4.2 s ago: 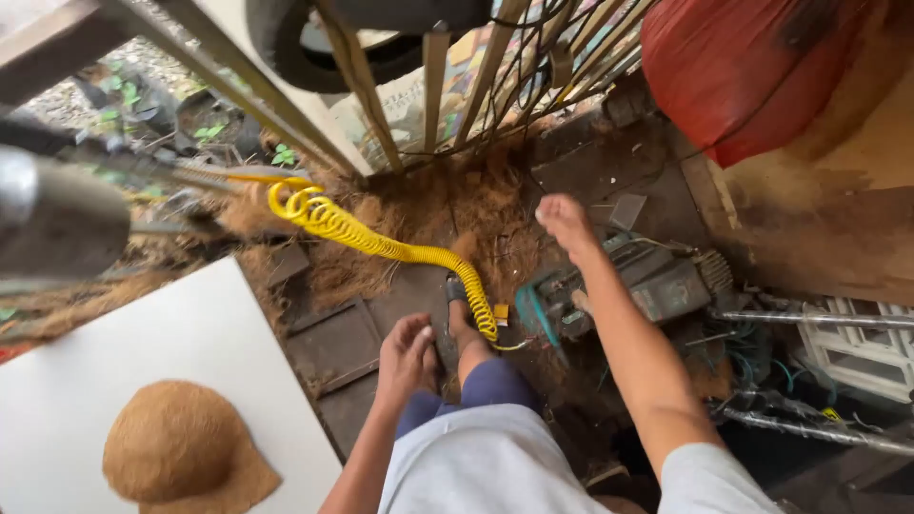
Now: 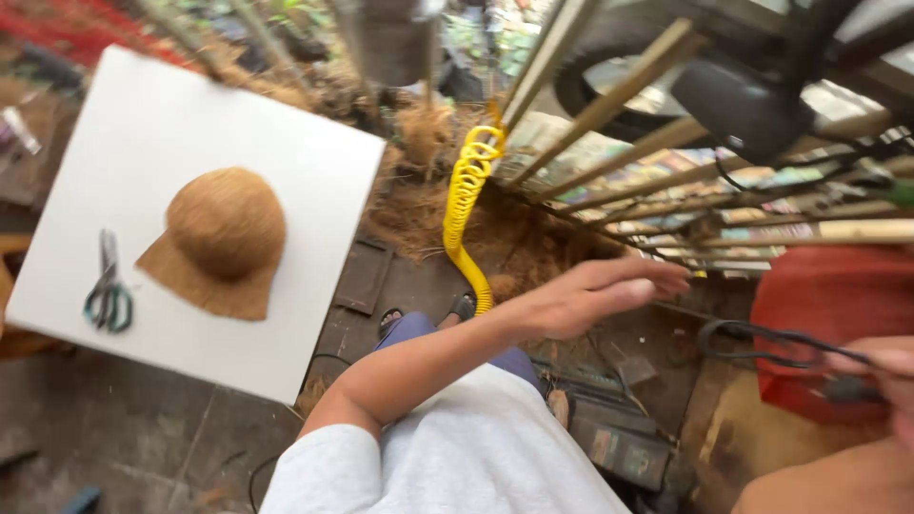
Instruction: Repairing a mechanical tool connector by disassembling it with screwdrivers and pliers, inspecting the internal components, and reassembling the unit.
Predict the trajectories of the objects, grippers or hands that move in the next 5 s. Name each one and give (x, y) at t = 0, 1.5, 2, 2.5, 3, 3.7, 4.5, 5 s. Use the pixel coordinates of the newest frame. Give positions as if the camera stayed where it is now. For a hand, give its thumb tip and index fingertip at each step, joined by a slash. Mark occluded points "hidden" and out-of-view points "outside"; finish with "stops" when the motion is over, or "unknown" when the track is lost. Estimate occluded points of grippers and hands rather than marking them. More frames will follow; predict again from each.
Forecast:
yellow soldering iron with black cord: (785, 346) (331, 377) (307, 367) (309, 357) (301, 373) (303, 386) (324, 301) (273, 399)
left hand: (653, 288)/(688, 275) (289, 423)/(328, 359) (220, 389)/(309, 362) (279, 395)/(306, 356) (285, 409)/(304, 369) (237, 455)/(255, 411) (288, 384)/(294, 371) (258, 422)/(277, 414)
right hand: (884, 402)/(859, 382) (384, 293)/(362, 290) (407, 291)/(385, 287) (396, 300)/(375, 300) (374, 312)/(367, 312) (399, 299)/(386, 301) (402, 170)/(393, 148) unknown

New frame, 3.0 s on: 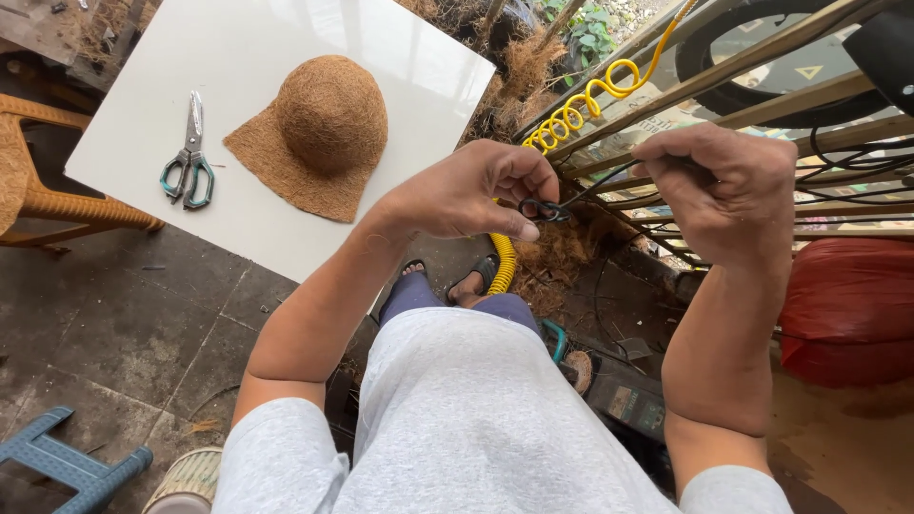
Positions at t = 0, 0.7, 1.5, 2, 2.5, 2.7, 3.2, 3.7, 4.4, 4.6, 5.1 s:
yellow soldering iron with black cord: (546, 210) (565, 213) (586, 141) (525, 227) (373, 388) (293, 422) outside (60, 491) outside outside outside
left hand: (537, 238)/(552, 205) (550, 247)/(539, 222) (550, 211)/(544, 205) (497, 252)/(511, 249) (568, 371)/(570, 358) (469, 452)/(477, 431) (176, 492)/(215, 452) (131, 441)/(144, 421) outside outside outside
right hand: (642, 153)/(643, 150) (666, 146)/(660, 143) (733, 8)/outside unknown

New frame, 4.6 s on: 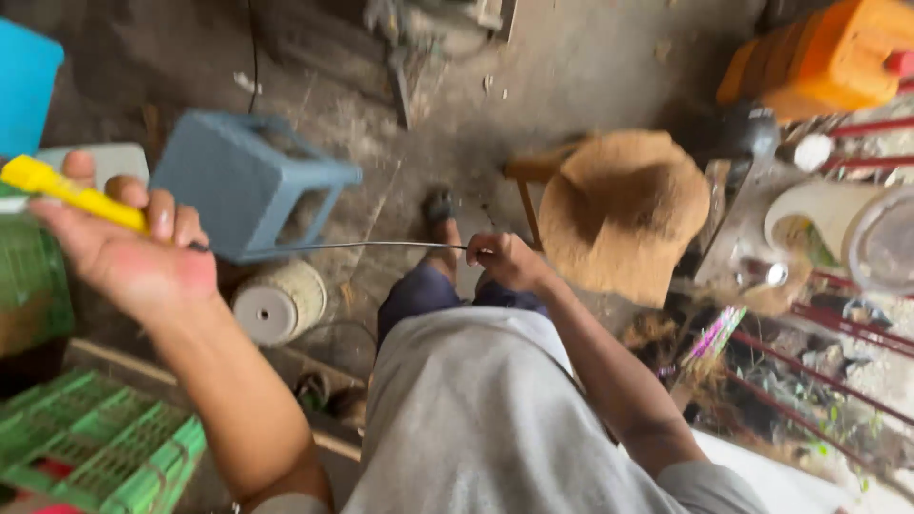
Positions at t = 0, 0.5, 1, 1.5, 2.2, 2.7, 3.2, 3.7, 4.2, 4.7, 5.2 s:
yellow soldering iron with black cord: (50, 183) outside outside outside outside outside (458, 204) (451, 285) (445, 341) (438, 236) (427, 216)
green and black handled screwdriver: hidden hidden hidden hidden outside (442, 137) (442, 359) outside (501, 424) (388, 313) (382, 279)
left hand: (39, 204)/(77, 152) outside outside outside outside outside (477, 191)/(485, 202) (488, 372)/(498, 376) (449, 343)/(448, 353) (457, 235)/(458, 248) (436, 214)/(436, 224)
right hand: (490, 260)/(474, 261) (526, 25)/(513, 23) outside outside outside (431, 135)/(450, 132) (406, 369)/(458, 346) outside/(449, 503) (476, 430)/(490, 421) (376, 321)/(391, 317) (366, 280)/(380, 287)

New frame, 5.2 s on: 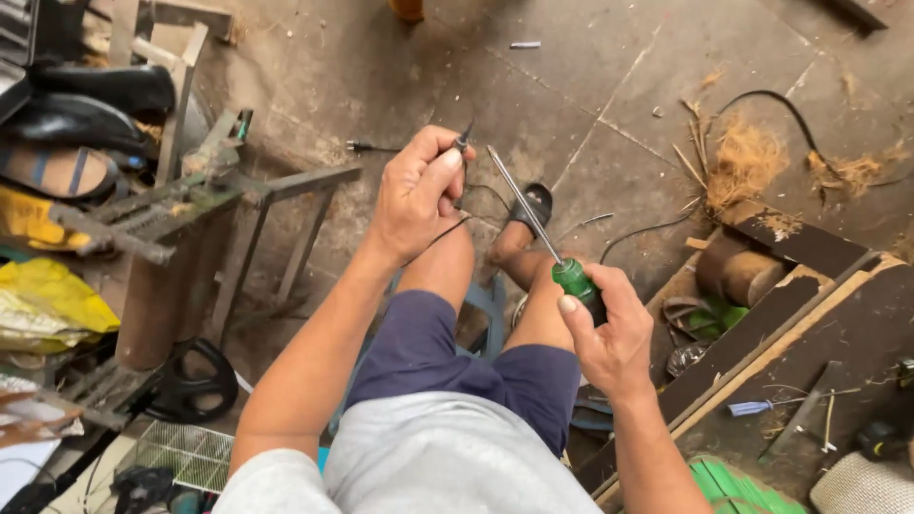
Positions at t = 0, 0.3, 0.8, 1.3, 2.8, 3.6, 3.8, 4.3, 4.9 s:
yellow soldering iron with black cord: (451, 174) (376, 230) (249, 454) (326, 434) (405, 328) (407, 340) stops
green and black handled screwdriver: (564, 267) (525, 343) (413, 463) (424, 469) (480, 415) (486, 410) stops
left hand: (449, 157)/(470, 155) (371, 222)/(389, 209) (262, 422)/(283, 406) (340, 406)/(361, 398) (425, 314)/(431, 319) (428, 329)/(433, 327) (428, 332)/(433, 329) (426, 333)/(431, 334) (426, 332)/(427, 341)
right hand: (562, 298)/(579, 270) (516, 368)/(539, 338) (414, 493)/(433, 460) (423, 492)/(441, 474) (477, 432)/(492, 414) (486, 428)/(499, 412) stops

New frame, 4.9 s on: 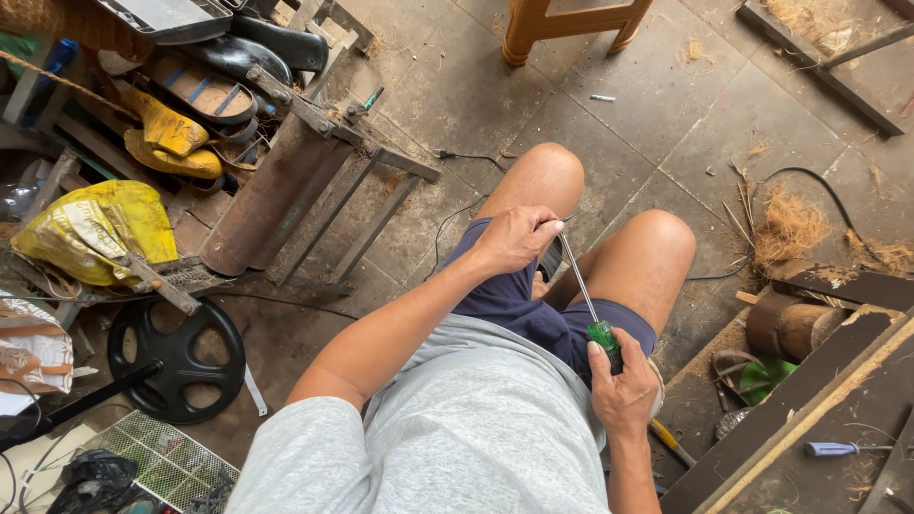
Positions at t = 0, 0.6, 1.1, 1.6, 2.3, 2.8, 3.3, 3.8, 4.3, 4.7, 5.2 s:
yellow soldering iron with black cord: (528, 237) (527, 240) (528, 236) (522, 237) (527, 243) (529, 232) (530, 233) (494, 236) (524, 224) stops
green and black handled screwdriver: (597, 326) (595, 327) (597, 327) (597, 325) (594, 328) (597, 322) (595, 322) (623, 328) (599, 316) stops
left hand: (559, 221)/(551, 240) (557, 223)/(557, 236) (549, 220)/(559, 227) (552, 222)/(559, 228) (556, 225)/(562, 226) (555, 226)/(558, 226) (556, 225)/(559, 226) (538, 216)/(544, 207) (554, 221)/(561, 204) (554, 211)/(560, 218) (555, 213)/(561, 219)
right hand: (596, 345)/(610, 331) (595, 346)/(607, 332) (593, 343)/(610, 328) (592, 342)/(610, 327) (584, 338)/(611, 326) (579, 336)/(610, 326) (578, 338)/(609, 327) (605, 344)/(638, 331) (593, 335)/(610, 320) stops

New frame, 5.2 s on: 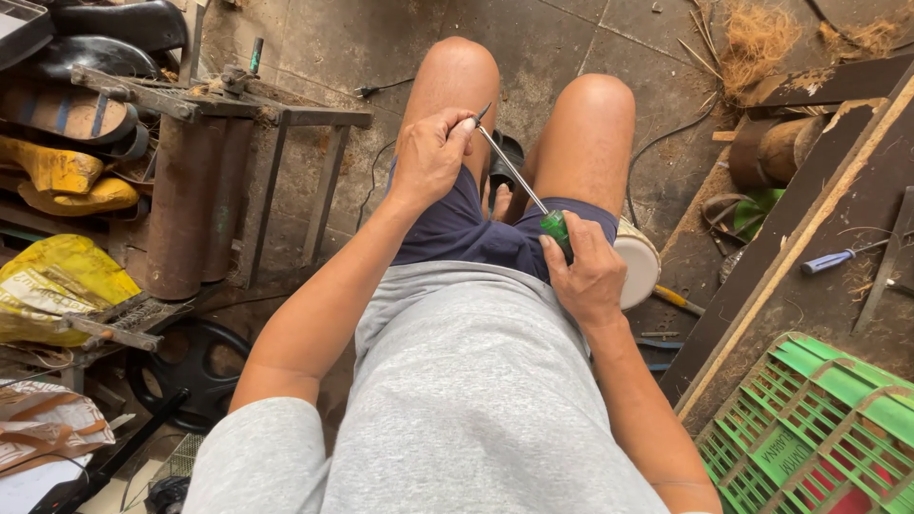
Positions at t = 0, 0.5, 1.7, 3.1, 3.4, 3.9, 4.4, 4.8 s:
yellow soldering iron with black cord: (446, 147) (451, 146) (464, 149) (454, 191) (464, 210) (412, 203) (322, 116) (427, 96)
green and black handled screwdriver: (550, 217) (548, 220) (565, 223) (598, 189) (589, 174) (580, 176) (443, 188) (507, 182)
left hand: (468, 122)/(479, 127) (474, 126)/(483, 128) (493, 125)/(491, 113) (513, 168)/(513, 144) (526, 194)/(527, 178) (474, 160)/(483, 145) (241, 16)/(255, 8) (444, 140)/(446, 100)
right hand: (545, 235)/(563, 213) (543, 236)/(565, 219) (562, 247)/(580, 225) (566, 197)/(567, 184) (549, 181)/(563, 164) (540, 185)/(552, 179) (408, 219)/(407, 185) (459, 198)/(469, 169)

